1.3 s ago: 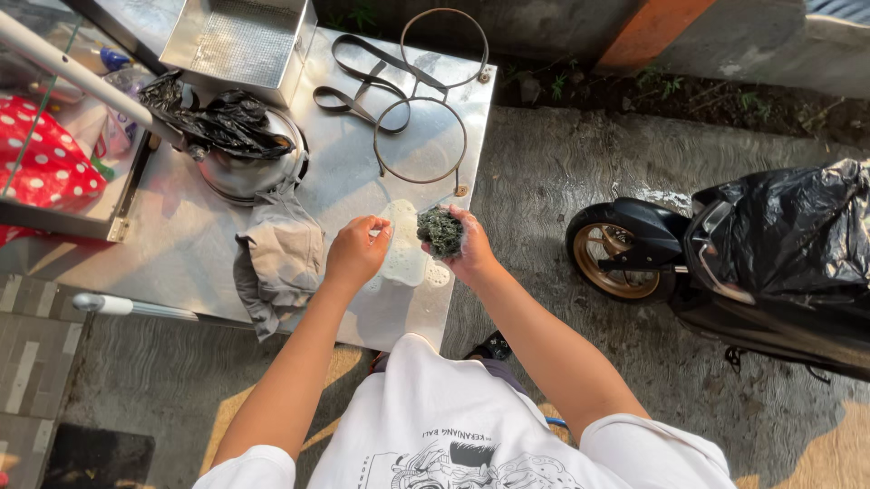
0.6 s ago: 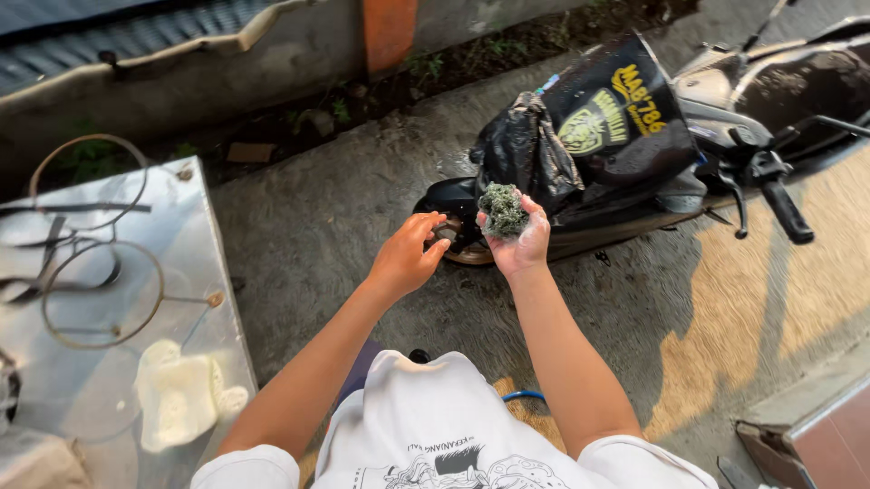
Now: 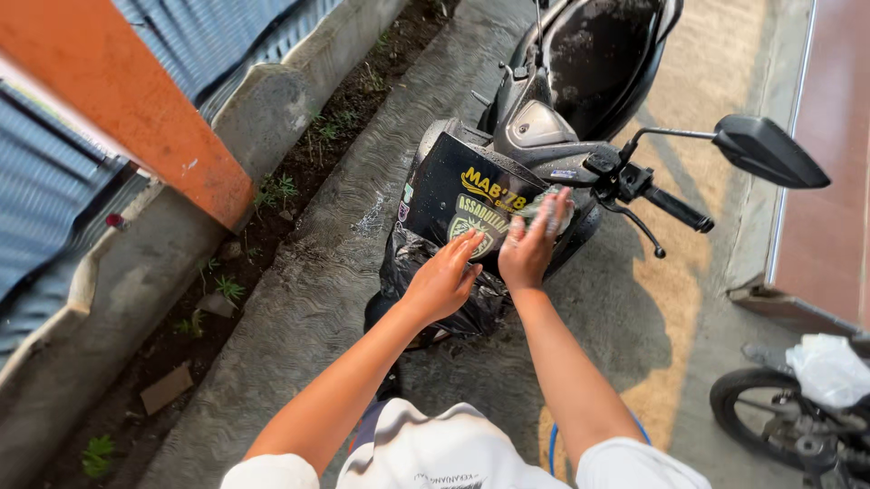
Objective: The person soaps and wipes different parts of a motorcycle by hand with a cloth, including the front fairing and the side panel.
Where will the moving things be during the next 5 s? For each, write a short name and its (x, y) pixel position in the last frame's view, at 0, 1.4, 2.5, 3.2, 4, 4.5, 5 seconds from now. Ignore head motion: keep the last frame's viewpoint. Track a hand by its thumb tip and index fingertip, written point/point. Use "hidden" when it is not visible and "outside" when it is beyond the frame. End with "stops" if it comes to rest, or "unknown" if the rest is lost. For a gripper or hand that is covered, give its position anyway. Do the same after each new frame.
green-grey soapy cloth: (546, 213) (393, 186) (429, 167) (428, 204) (403, 207) (425, 176) (378, 156)
left hand: (479, 269)/(481, 235) (382, 224)/(388, 199) (376, 217)/(368, 198) (386, 245)/(357, 214) (362, 233)/(369, 209) (353, 226)/(355, 225) (351, 226)/(357, 224)
right hand: (519, 218)/(549, 194) (375, 205)/(375, 199) (420, 189)/(408, 172) (445, 224)/(416, 210) (427, 229)/(387, 205) (430, 197)/(412, 183) (373, 174)/(361, 162)

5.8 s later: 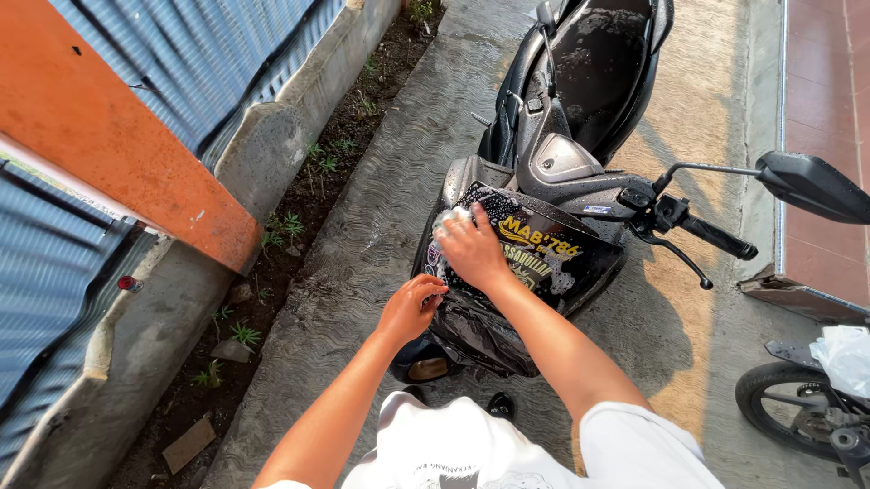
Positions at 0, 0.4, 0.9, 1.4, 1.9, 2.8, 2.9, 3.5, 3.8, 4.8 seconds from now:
green-grey soapy cloth: (454, 224) (574, 254) (512, 230) (545, 259) (548, 298) (577, 296) (578, 289) (529, 311) (535, 300) (525, 285)
left hand: (440, 299)/(446, 291) (435, 298)/(444, 292) (429, 298)/(439, 294) (440, 295)/(445, 286) (508, 272)/(521, 215) (508, 288)/(515, 221) (506, 291)/(511, 222) (506, 287)/(507, 217) (510, 286)/(510, 215) (512, 309)/(504, 287)
right hand: (444, 244)/(441, 227) (551, 272)/(565, 252) (508, 252)/(519, 224) (528, 281)/(546, 255) (536, 308)/(556, 309) (576, 299)/(591, 297) (581, 290)/(598, 285) (544, 315)/(547, 314) (551, 298)/(553, 293) (555, 291)/(530, 282)

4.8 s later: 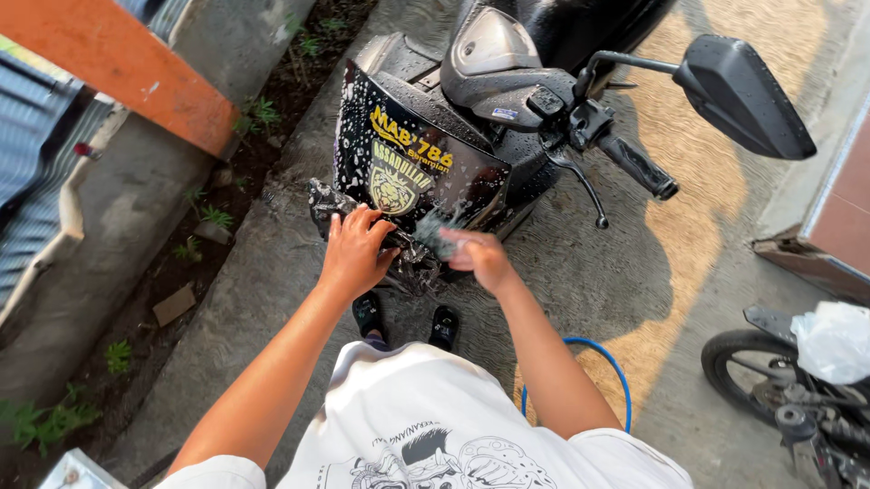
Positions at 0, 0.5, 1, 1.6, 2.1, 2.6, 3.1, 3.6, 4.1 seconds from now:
green-grey soapy cloth: (436, 234) (424, 242) (399, 233) (343, 212) (352, 191) (364, 166) (372, 190) (422, 179) (429, 202)
left hand: (396, 252)/(390, 227) (385, 254)/(386, 232) (368, 257)/(378, 243) (304, 188)/(330, 191) (325, 208)/(351, 251) (310, 112)/(361, 144) (337, 171)/(356, 181) (357, 195)/(384, 173) (374, 194)/(384, 178)
right hand: (467, 245)/(446, 233) (460, 239)/(432, 240) (427, 212)/(408, 223) (339, 181)/(351, 210) (324, 208)/(338, 231) (364, 179)/(382, 162) (384, 203)/(387, 185) (407, 203)/(437, 182) (429, 213)/(443, 202)

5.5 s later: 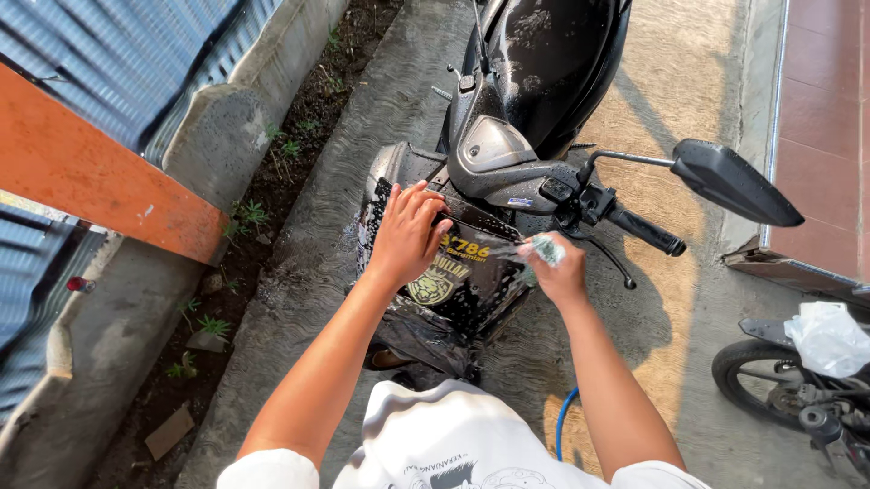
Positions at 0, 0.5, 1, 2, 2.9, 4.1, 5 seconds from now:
green-grey soapy cloth: (538, 253) (479, 213) (513, 226) (546, 250) (420, 172) (507, 193) (438, 207)
left hand: (449, 222)/(441, 209) (451, 230)/(447, 211) (449, 224)/(445, 206) (425, 229)/(436, 198) (437, 278)/(423, 237) (434, 273)/(432, 226) (398, 271)/(380, 234)
right hand: (522, 245)/(530, 238) (465, 213)/(471, 209) (516, 232)/(518, 217) (531, 262)/(540, 242) (425, 189)/(419, 174) (506, 181)/(508, 158) (389, 203)/(373, 188)

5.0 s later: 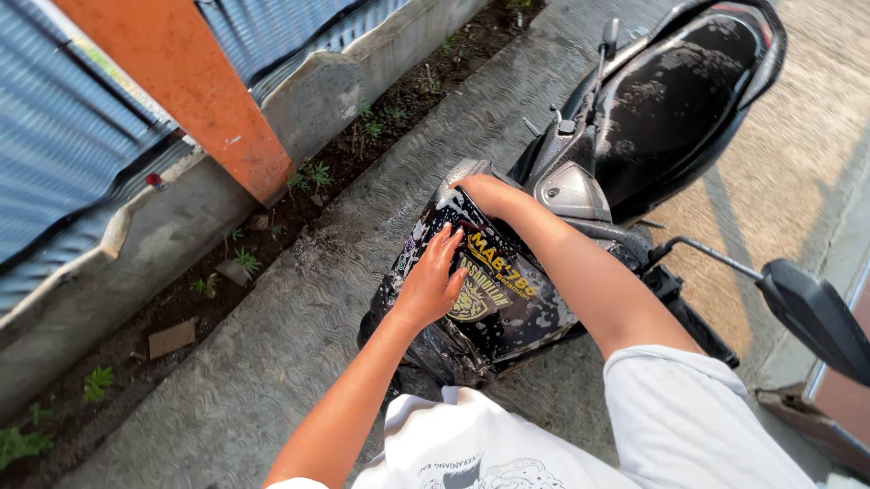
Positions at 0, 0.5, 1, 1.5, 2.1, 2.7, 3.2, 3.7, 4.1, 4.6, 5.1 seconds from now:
green-grey soapy cloth: (521, 222) (483, 219) (554, 275) (558, 290) (550, 334) (543, 337) (576, 306) (610, 330) (513, 359) (553, 333) (457, 273)
left hand: (464, 271)/(458, 232) (469, 246)/(448, 205) (502, 252)/(499, 235) (509, 270)/(508, 252) (511, 274)/(508, 259) (520, 282)/(504, 272) (558, 306)/(576, 274) (584, 372)/(587, 343) (520, 389)/(530, 377) (433, 414)/(444, 400) (349, 364)/(360, 354)
right hand: (462, 205)/(450, 188) (497, 237)/(479, 222) (557, 294)/(546, 278) (571, 297)/(559, 289) (548, 338)/(549, 328) (548, 338)/(550, 322) (581, 319)/(588, 309) (626, 345)/(635, 339) (521, 378)/(523, 364) (564, 344)/(560, 324) (453, 284)/(466, 259)

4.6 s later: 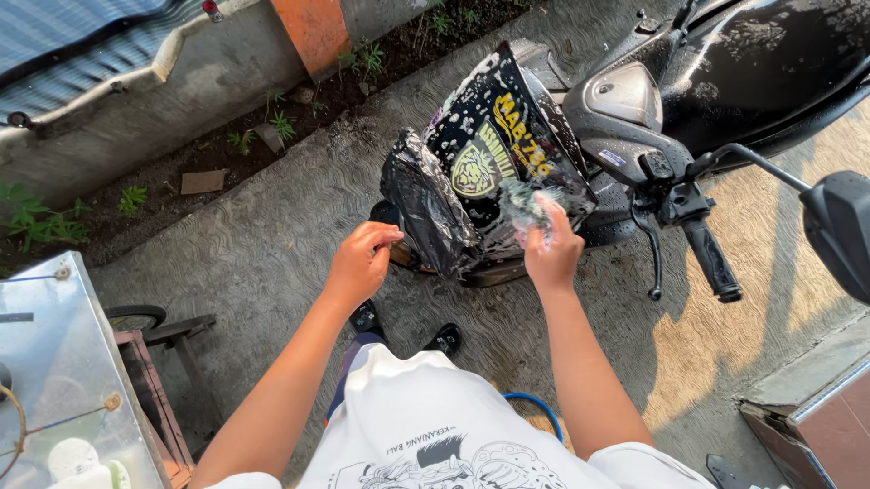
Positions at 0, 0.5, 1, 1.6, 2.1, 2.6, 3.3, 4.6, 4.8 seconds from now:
green-grey soapy cloth: (527, 205) (448, 115) (433, 158) (437, 85) (444, 93) (466, 157) (493, 172) (391, 125) (406, 87)
left hand: (383, 245)/(398, 236) (317, 175)/(331, 169) (311, 116)/(327, 113) (419, 97)/(432, 76) (368, 39)/(403, 50) outside outside outside outside
right hand: (536, 222)/(537, 195) (440, 122)/(462, 105) (439, 173)/(453, 166) (421, 99)/(439, 81) (432, 97)/(454, 100) (462, 153)/(485, 168) (503, 159)/(504, 194) (400, 130)/(386, 153) (399, 78)/(397, 100)

